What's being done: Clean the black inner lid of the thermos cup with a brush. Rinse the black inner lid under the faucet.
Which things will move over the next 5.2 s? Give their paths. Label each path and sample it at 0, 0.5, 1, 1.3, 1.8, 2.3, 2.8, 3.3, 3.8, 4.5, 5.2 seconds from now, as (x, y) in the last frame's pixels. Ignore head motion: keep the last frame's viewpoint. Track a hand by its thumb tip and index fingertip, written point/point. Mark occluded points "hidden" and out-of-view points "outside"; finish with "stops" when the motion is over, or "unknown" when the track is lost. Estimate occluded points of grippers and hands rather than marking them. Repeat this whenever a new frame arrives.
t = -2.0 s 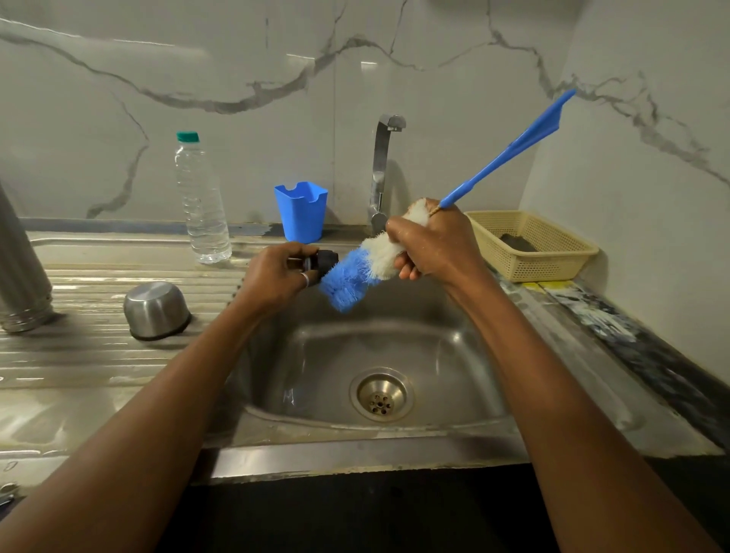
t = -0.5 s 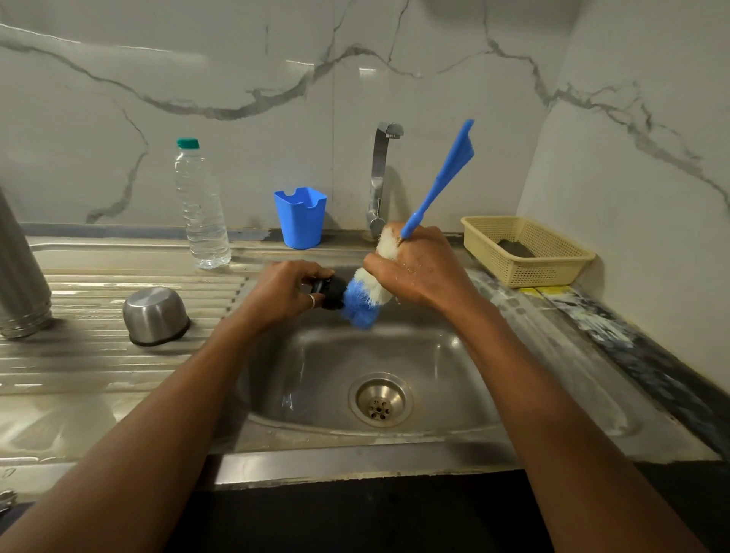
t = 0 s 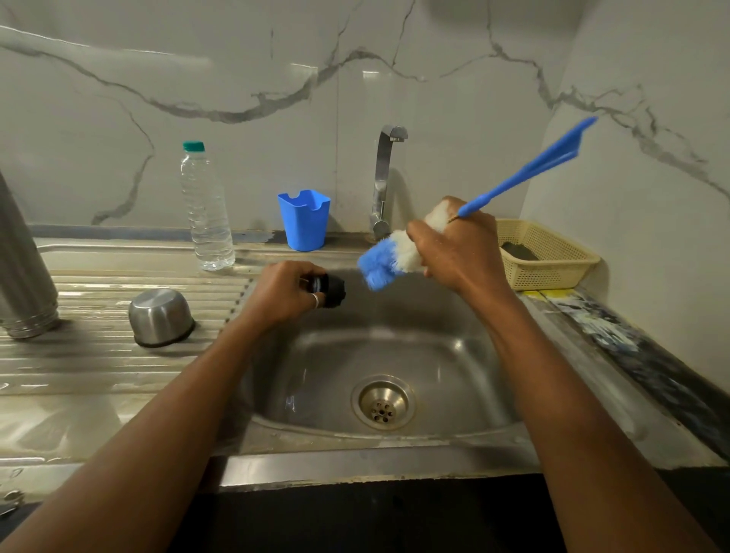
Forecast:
blue and white bottle brush: (452, 219) (431, 232) (428, 236) (442, 231) (423, 193) (350, 77) (316, 129) (325, 141) stops
black inner thermos lid: (328, 290) (327, 266) (331, 262) (329, 268) (311, 276) (295, 254) (295, 253) (304, 259) (335, 274) (341, 278) (391, 252)
left hand: (316, 297)/(323, 273) (321, 273)/(322, 272) (324, 267)/(327, 260) (319, 273)/(324, 264) (311, 280)/(307, 273) (289, 259)/(285, 248) (289, 256)/(286, 246) (298, 263)/(296, 251) (328, 277)/(325, 271) (332, 280)/(328, 269) (387, 247)/(399, 252)
right hand: (411, 222)/(425, 233) (391, 224)/(399, 235) (393, 226)/(397, 236) (407, 225)/(412, 236) (389, 215)/(396, 219) (333, 99)/(338, 110) (310, 151)/(313, 149) (307, 150)/(324, 163) (371, 216)/(382, 218) (377, 232)/(380, 229) (395, 230)/(380, 245)

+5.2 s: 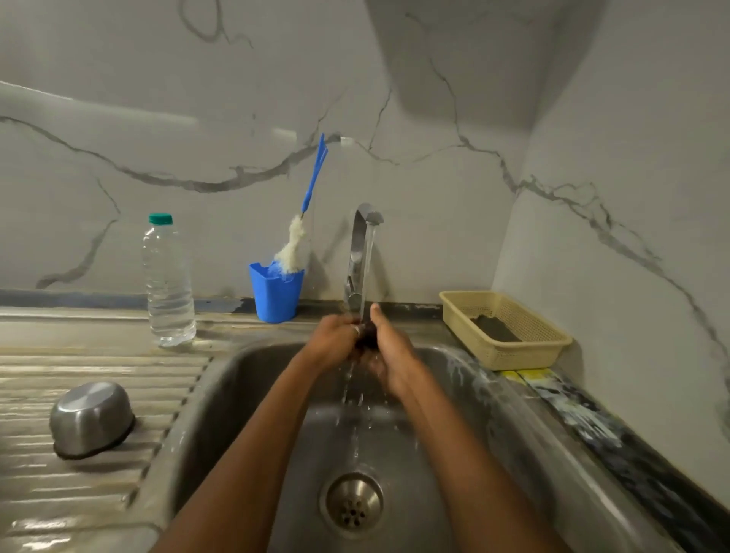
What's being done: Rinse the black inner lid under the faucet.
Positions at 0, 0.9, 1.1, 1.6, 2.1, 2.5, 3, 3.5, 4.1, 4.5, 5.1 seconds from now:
black inner thermos lid: (366, 334) (360, 332) (362, 328) (360, 340) (345, 343) (369, 336) (363, 352) (361, 351) (365, 342) (370, 338) (364, 347)
left hand: (363, 329)/(374, 335) (345, 320)/(356, 338) (347, 318)/(360, 328) (355, 317)/(360, 344) (337, 310)/(352, 348) (363, 330)/(362, 346) (359, 327)/(363, 325) (350, 332)/(363, 334) (354, 319)/(353, 336) (352, 332)/(362, 338) (348, 333)/(358, 335)
right hand: (371, 311)/(355, 325) (346, 344)/(360, 317) (348, 336)/(361, 309) (374, 308)/(365, 335) (346, 330)/(352, 318) (382, 319)/(370, 327) (367, 331)/(355, 333) (355, 339)/(352, 336) (348, 342)/(364, 328) (360, 353)/(361, 336) (374, 347)/(357, 345)

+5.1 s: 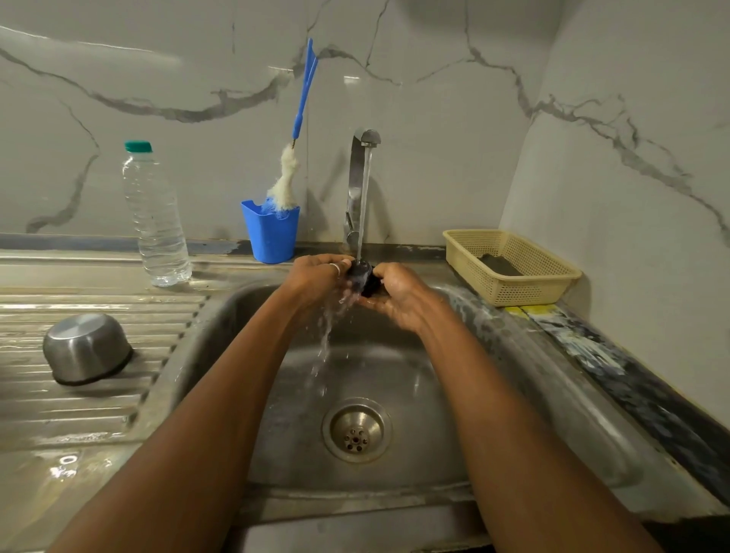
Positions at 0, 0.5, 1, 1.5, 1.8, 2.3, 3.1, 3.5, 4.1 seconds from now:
black inner thermos lid: (363, 279) (353, 283) (348, 291) (350, 280) (356, 276) (357, 289) (353, 271) (353, 296) (221, 247)
left hand: (346, 265)/(357, 268) (341, 262)/(344, 272) (337, 261)/(333, 284) (335, 275)/(344, 284) (326, 251)/(330, 268) (338, 196)/(350, 215) (353, 277)/(354, 266) (349, 312)/(356, 287) (231, 240)/(241, 243)
right hand: (372, 279)/(355, 277) (362, 285)/(352, 272) (357, 289)/(343, 279) (351, 293)/(353, 266) (348, 275)/(357, 261) (354, 290)/(351, 277) (333, 291)/(361, 262) (332, 323)/(364, 283) (217, 273)/(251, 238)

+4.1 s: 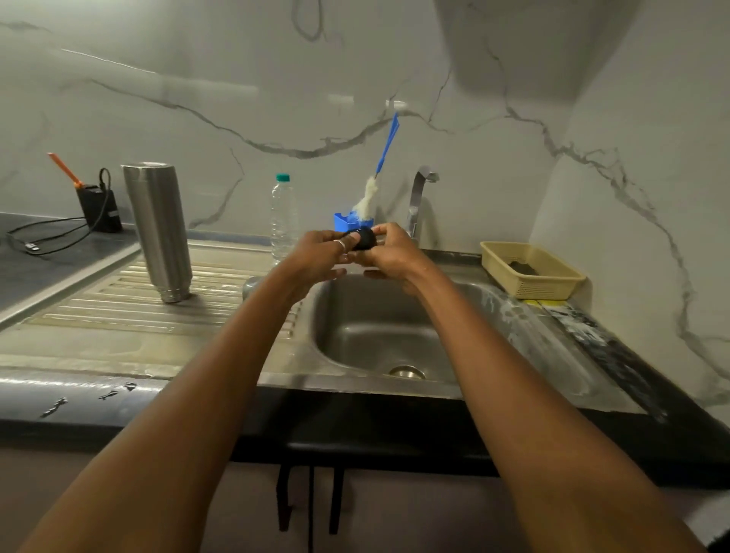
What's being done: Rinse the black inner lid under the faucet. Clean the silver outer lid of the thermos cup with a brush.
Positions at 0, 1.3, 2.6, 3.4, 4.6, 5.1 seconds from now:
black inner thermos lid: (362, 238) (214, 291) stops
silver outer thermos lid: (252, 287) (252, 287) (356, 258) (418, 269) (379, 259) (360, 264)
left hand: (354, 237)/(354, 239) (204, 300)/(205, 283) (362, 280)/(347, 249) (418, 229)/(411, 234) (378, 246)/(384, 252) (355, 246)/(362, 257)
right hand: (348, 254)/(364, 236) (209, 293)/(217, 288) (348, 245)/(368, 254) (422, 254)/(422, 259) (379, 254)/(391, 249) (357, 198)/(370, 202)

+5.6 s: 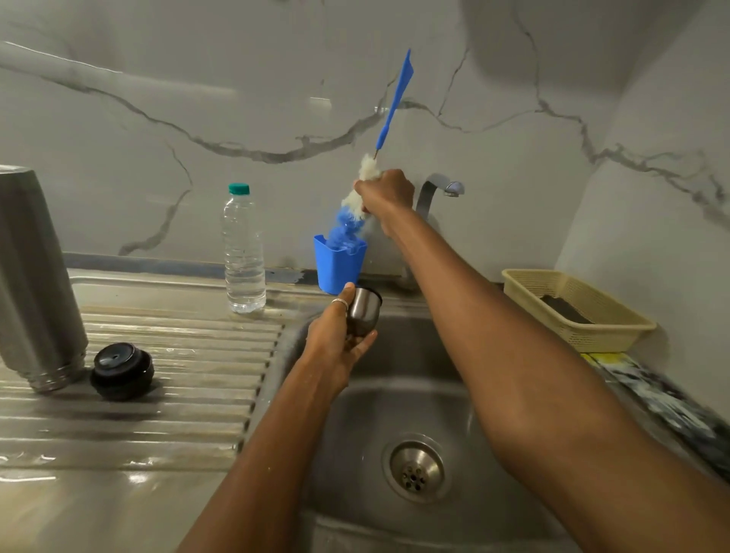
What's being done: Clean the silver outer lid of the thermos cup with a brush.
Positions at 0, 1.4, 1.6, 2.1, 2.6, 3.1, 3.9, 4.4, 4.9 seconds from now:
blue and white bottle brush: (374, 158) (406, 171) (404, 173) (510, 240) (501, 291) (483, 316) (444, 344) stops
silver outer thermos lid: (362, 310) (369, 310) (370, 310) (364, 319) (348, 315) (357, 323) (357, 334) (354, 325) (351, 324)
left hand: (354, 287)/(358, 299) (361, 286)/(364, 298) (360, 286)/(363, 298) (350, 294)/(364, 309) (342, 287)/(366, 302) (356, 302)/(365, 316) (348, 323)/(358, 330) (353, 297)/(365, 311) (353, 290)/(365, 305)
right hand: (360, 185)/(365, 193) (379, 174)/(385, 184) (382, 180)/(384, 188) (467, 245)/(467, 247) (449, 299)/(444, 289) (432, 310)/(431, 303) (440, 317)/(436, 291) unknown

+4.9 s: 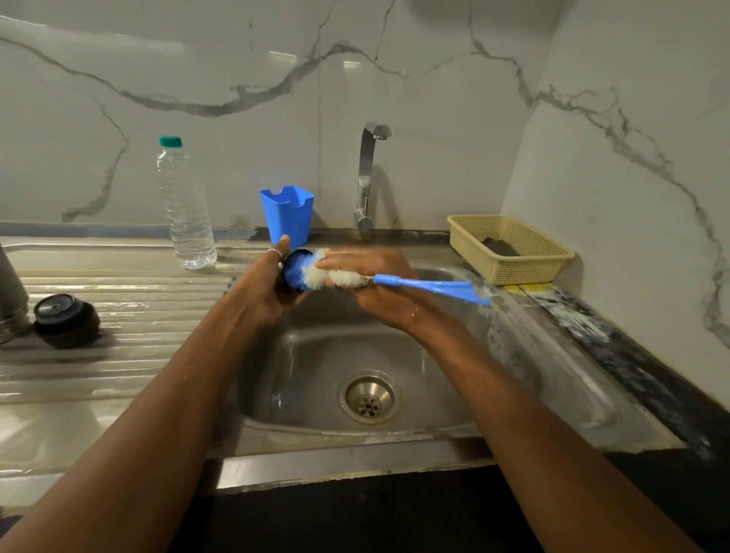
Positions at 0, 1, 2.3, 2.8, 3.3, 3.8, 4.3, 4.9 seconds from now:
blue and white bottle brush: (368, 278) (387, 258) hidden (352, 305) (415, 230) (400, 250) (457, 224) (445, 237)
silver outer thermos lid: (294, 270) (290, 265) (291, 268) (292, 273) (291, 265) (293, 264) (305, 260) (328, 264)
left hand: (291, 236)/(308, 253) (286, 242)/(298, 255) (282, 242)/(296, 255) (297, 245)/(303, 267) (286, 250)/(298, 259) (286, 248)/(295, 251) (297, 240)/(304, 249) (337, 262)/(337, 257)
right hand: (339, 272)/(322, 257) (343, 262)/(347, 247) unknown

